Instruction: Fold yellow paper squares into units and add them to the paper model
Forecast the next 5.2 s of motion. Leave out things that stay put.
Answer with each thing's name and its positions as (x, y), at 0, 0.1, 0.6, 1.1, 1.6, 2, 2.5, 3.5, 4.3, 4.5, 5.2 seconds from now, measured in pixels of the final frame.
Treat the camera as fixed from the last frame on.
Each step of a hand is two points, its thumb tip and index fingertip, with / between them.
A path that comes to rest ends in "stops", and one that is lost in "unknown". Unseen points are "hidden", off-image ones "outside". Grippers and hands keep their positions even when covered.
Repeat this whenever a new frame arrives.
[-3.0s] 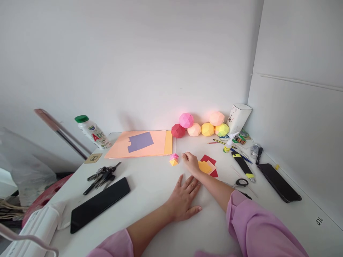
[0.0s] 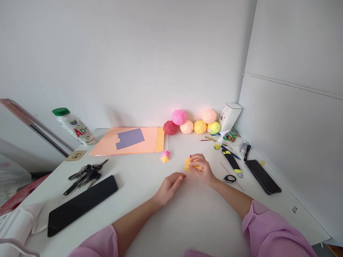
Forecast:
yellow paper square: (193, 165) (191, 165) (182, 177) (180, 177) (182, 176) (186, 175) (185, 176) stops
left hand: (181, 178)/(187, 178) (175, 170)/(186, 174) (181, 174)/(180, 178) (180, 172)/(176, 179) (180, 172)/(182, 184) (180, 183)/(183, 172) (182, 176)/(179, 181) (182, 174)/(181, 180) (183, 179)/(184, 181) stops
right hand: (190, 167)/(189, 167) (188, 171)/(186, 172) (186, 182)/(186, 180) (187, 180)/(182, 180) (186, 183)/(184, 183) (190, 173)/(187, 177) (189, 173)/(188, 180) (183, 186)/(185, 183) (186, 178)/(185, 174) (186, 178)/(186, 181) (186, 178)/(187, 181)

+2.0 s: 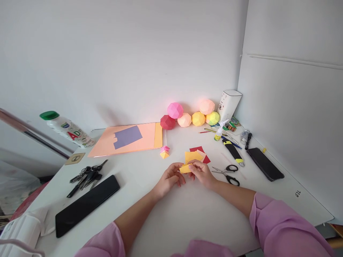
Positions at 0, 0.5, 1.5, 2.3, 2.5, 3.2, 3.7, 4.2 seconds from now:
left hand: (181, 177)/(184, 166) (183, 170)/(180, 175) (182, 169)/(183, 174) (184, 173)/(185, 175) stops
right hand: (190, 166)/(188, 170) (190, 167)/(189, 174) (185, 180)/(186, 177) (187, 172)/(186, 168) stops

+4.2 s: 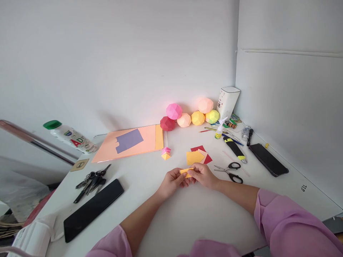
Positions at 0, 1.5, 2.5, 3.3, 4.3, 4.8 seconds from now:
left hand: (187, 173)/(188, 177) (188, 176)/(187, 180) (184, 172)/(184, 176) (182, 171)/(180, 175) (184, 171)/(182, 171) (186, 174)/(184, 168)

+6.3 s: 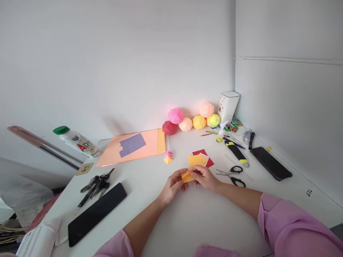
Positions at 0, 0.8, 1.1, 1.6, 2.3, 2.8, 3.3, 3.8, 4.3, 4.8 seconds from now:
left hand: (184, 181)/(188, 171) (184, 171)/(186, 178) (185, 173)/(187, 180) (189, 178)/(189, 180) (188, 176)/(189, 178) (188, 176)/(190, 178) (188, 176)/(188, 180) (189, 177)/(188, 182) (190, 179)/(187, 191) (189, 177)/(185, 190)
right hand: (191, 173)/(188, 173) (190, 183)/(188, 179) (190, 178)/(190, 181) (191, 176)/(193, 178) (190, 175)/(192, 179) (191, 174)/(194, 180) (191, 175)/(195, 181) (191, 174)/(196, 182) (191, 182)/(192, 182) (193, 177)/(194, 177)

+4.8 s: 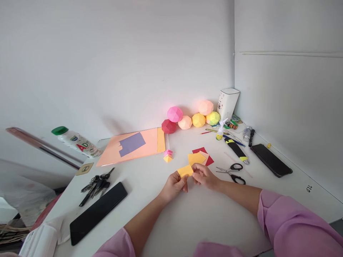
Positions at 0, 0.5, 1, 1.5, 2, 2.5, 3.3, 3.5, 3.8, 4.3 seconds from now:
left hand: (188, 175)/(185, 187) (186, 175)/(184, 179) (188, 175)/(187, 177) (186, 173)/(187, 176) (185, 171)/(184, 177) (187, 174)/(185, 176) (185, 171)/(185, 175) (185, 169)/(184, 175) (186, 171)/(186, 175) (189, 175)/(189, 175)
right hand: (193, 175)/(194, 175) (193, 174)/(196, 175) (192, 170)/(197, 177) (190, 175)/(191, 176) (192, 170)/(196, 176) (191, 173)/(193, 177) (193, 177)/(187, 175) (191, 179)/(186, 178) (190, 177)/(190, 178) (192, 173)/(192, 175)

